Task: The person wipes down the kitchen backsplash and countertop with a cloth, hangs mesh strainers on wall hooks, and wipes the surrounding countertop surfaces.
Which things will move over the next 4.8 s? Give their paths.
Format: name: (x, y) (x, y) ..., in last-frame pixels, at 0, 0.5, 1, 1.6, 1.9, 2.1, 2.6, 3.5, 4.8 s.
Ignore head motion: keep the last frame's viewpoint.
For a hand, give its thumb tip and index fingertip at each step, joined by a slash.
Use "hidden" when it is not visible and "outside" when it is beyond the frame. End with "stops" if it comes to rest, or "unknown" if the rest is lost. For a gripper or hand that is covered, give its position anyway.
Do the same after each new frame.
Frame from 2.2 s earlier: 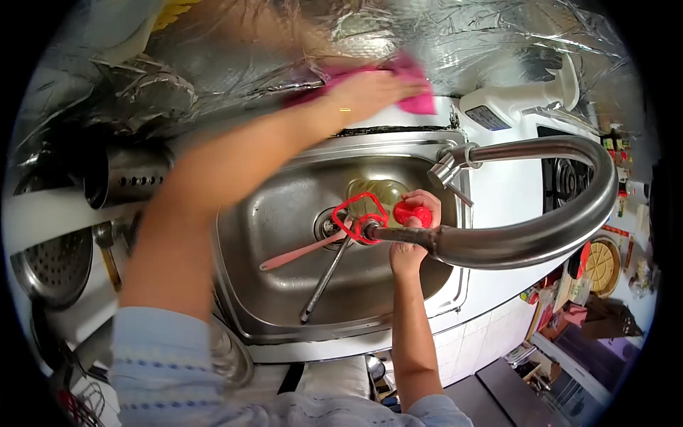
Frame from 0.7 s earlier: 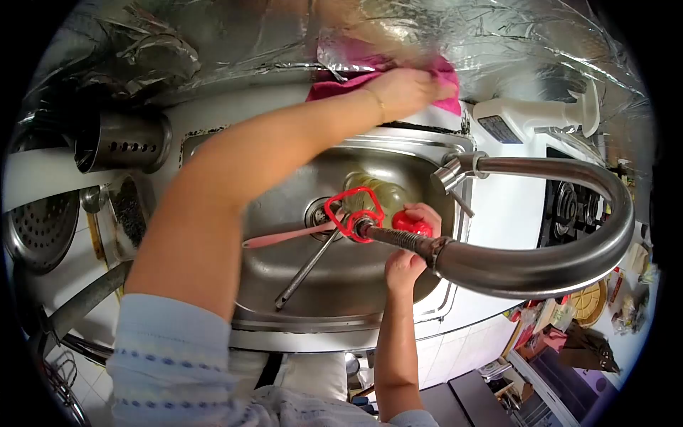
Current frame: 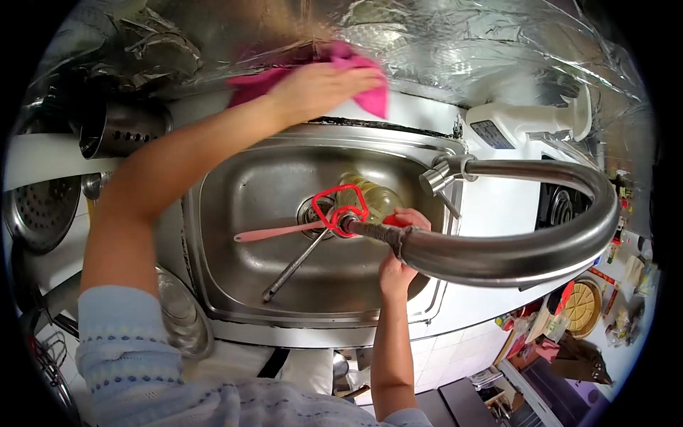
pink cleaning cloth: (331, 79) (325, 71) (282, 55) (278, 80) (382, 59) (337, 71) (383, 79) (487, 33) (257, 98)
left hand: (350, 84)/(383, 75) (303, 64)/(337, 58) (273, 75)/(296, 51) (264, 94)/(295, 70) (398, 81)/(433, 75) (341, 84)/(376, 73) (390, 82)/(419, 79) (459, 50)/(498, 43) (300, 106)/(285, 98)

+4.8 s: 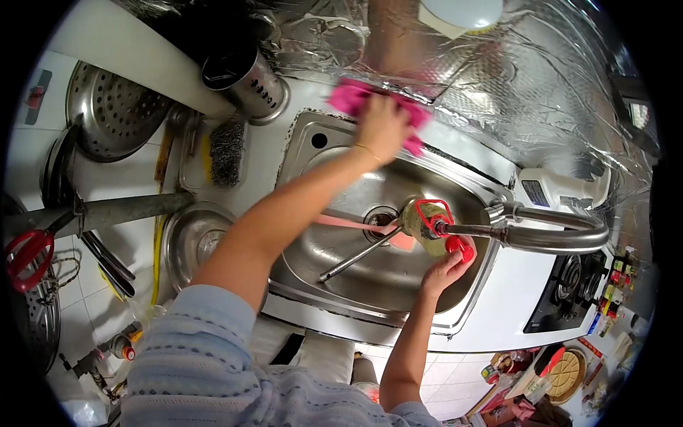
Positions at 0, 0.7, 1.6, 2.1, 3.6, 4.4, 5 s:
pink cleaning cloth: (379, 109) (316, 94) (293, 113) (285, 158) (258, 90) (260, 84) (262, 84)
steel holder with black chopsticks: (248, 84) (248, 84) (248, 84) (265, 82) (356, 114) stops
left hand: (412, 129)/(401, 118) (321, 92)/(313, 84) (319, 140)/(319, 117) (310, 171)/(315, 158) (272, 88)/(268, 80) (270, 82)/(257, 78) (274, 82)/(263, 76)
right hand: (460, 250)/(465, 235) (466, 244)/(470, 233) (249, 119)/(284, 79) (236, 96)/(273, 49) (336, 116)/(420, 98) (339, 134)/(402, 114) (338, 137)/(401, 116)

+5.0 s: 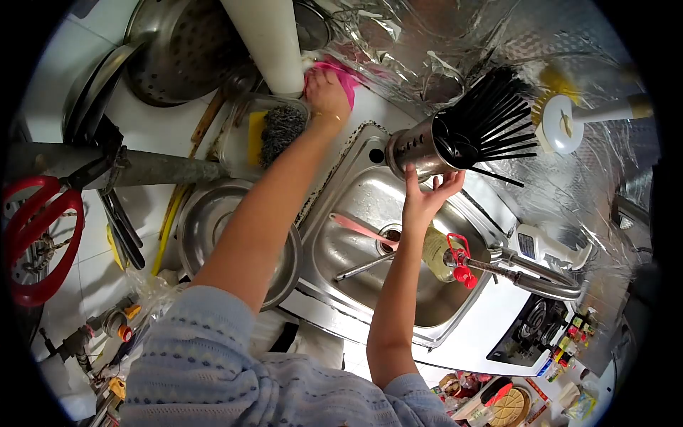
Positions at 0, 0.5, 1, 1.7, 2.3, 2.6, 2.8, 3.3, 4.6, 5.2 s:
pink cleaning cloth: (334, 80) (365, 110) (365, 106) (353, 100) (377, 109) (328, 94) (331, 111) (338, 116) (349, 135) (349, 135)
steel holder with black chopsticks: (425, 147) (427, 148) (429, 144) (433, 152) (431, 157) (413, 138) (404, 129) (399, 127) stops
clear tray with sponge and steel wool: (269, 136) (269, 136) (269, 136) (269, 136) (269, 136) (269, 136) (269, 136) (269, 136) (293, 167) (296, 170)
wooden dish brush: (221, 130) (221, 130) (221, 130) (221, 130) (221, 130) (221, 130) (221, 130) (221, 130) (236, 99) (243, 89)
left hand: (347, 83)/(337, 72) (360, 116)/(370, 100) (370, 118)/(368, 96) (363, 108)/(353, 86) (376, 114)/(377, 104) (334, 104)/(322, 86) (335, 124)/(321, 106) (344, 125)/(333, 106) (242, 110)/(236, 105) (243, 110)/(245, 125)
right hand: (409, 164)/(461, 164) (408, 161)/(459, 162) (408, 146)/(462, 150) (414, 151)/(465, 160) (413, 156)/(468, 168) (389, 144)/(448, 151) (379, 138)/(440, 134) (430, 146)/(436, 135) (333, 168)/(339, 172) (332, 169)/(340, 173)

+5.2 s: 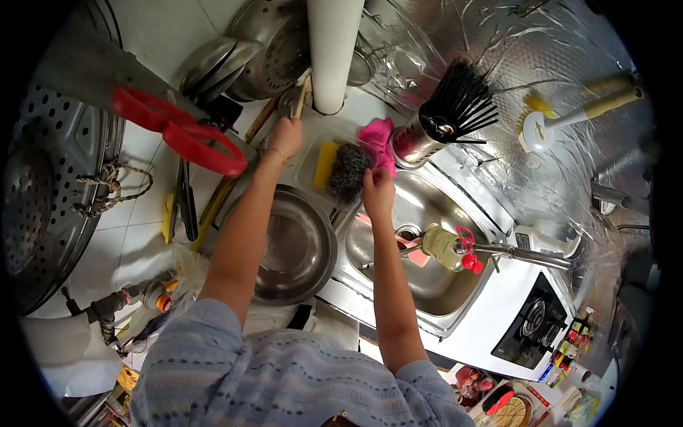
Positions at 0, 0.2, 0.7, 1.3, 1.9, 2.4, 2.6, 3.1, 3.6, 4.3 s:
slotted metal ladle: (290, 109) (287, 114) (332, 156) (416, 206) (439, 219) (449, 222) (458, 231) (457, 237) (452, 235) (406, 228)
wooden dish brush: (302, 98) (295, 110) (350, 157) (431, 242) (447, 265) (455, 278) (457, 283) (463, 277) (451, 268) (409, 237)
left hand: (296, 116)/(295, 129) (292, 125)/(296, 143) (329, 204)/(331, 213) (375, 249)/(382, 261) (388, 255)/(378, 287) (400, 256)/(393, 287) (407, 262)/(396, 291) (413, 274)/(413, 294) (415, 281)/(412, 292) (391, 243)/(386, 249)
right hand: (367, 170)/(372, 174) (366, 167)/(371, 171) (354, 187)/(353, 188) (404, 262)/(404, 256) (425, 286)/(415, 279) (443, 298)/(429, 294) (450, 300)/(437, 295) (455, 287)/(444, 283) (442, 278)/(431, 276) (399, 234)/(392, 241)

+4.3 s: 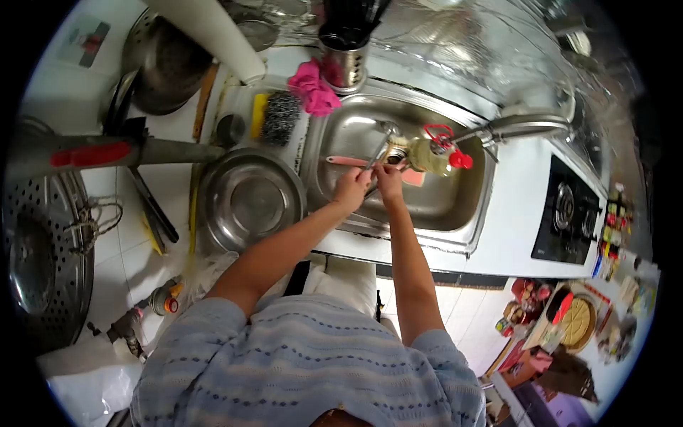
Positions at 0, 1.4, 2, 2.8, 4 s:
pink cleaning cloth: (313, 89) (313, 89) (313, 89) (314, 85) (250, 89)
clear tray with sponge and steel wool: (274, 117) (360, 114) (400, 83) (396, 78) (396, 78)
slotted metal ladle: (378, 152) (365, 156) stops
wooden dish brush: (388, 160) (373, 162) stops
small round grey container: (229, 130) (218, 131) (308, 111) (366, 134) (342, 188)
left hand: (366, 171)/(365, 179) (236, 126)/(226, 110) (317, 126)/(303, 93) (338, 110)/(326, 82) (244, 74)/(241, 66)
right hand: (376, 161)/(373, 171) (383, 143)/(391, 130) (419, 102)/(425, 101) (375, 136)/(370, 136) (347, 191)/(348, 193)

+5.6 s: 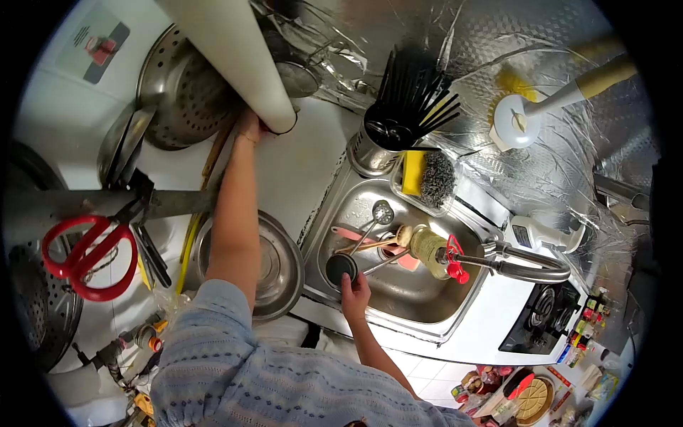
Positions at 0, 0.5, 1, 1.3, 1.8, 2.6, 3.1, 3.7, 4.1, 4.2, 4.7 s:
pink cleaning cloth: (274, 116) (293, 101) (297, 101) (302, 106) (293, 91) (334, 138) (338, 153) (323, 151) stops
small round grey container: (341, 270) (338, 270) (339, 270) (340, 269) (339, 267) (338, 267) (335, 213) (323, 174) (317, 187) stops
small wire mesh strainer: (298, 79) (298, 79) (298, 79) (298, 79) (298, 79) (298, 79) (298, 79) (341, 108) (350, 105) (355, 95) (388, 54)
left hand: (257, 95)/(261, 97) (250, 85)/(257, 85) (263, 90)/(263, 91) (254, 100)/(258, 99) (316, 110)/(309, 98) (332, 151)/(328, 132) (330, 162)/(335, 149) (316, 107)/(320, 106) (321, 81)/(323, 85) (324, 75)/(325, 82) (397, 17)/(380, 14)
right hand: (345, 274)/(346, 274) (341, 274)/(343, 271) (343, 274)/(344, 272) (343, 274)/(343, 273) (343, 273)/(344, 274) (344, 273)/(344, 276) (343, 216)/(340, 203) (337, 161)/(342, 159) (339, 201)/(343, 192) (345, 215)/(347, 207) (358, 249)/(355, 241)

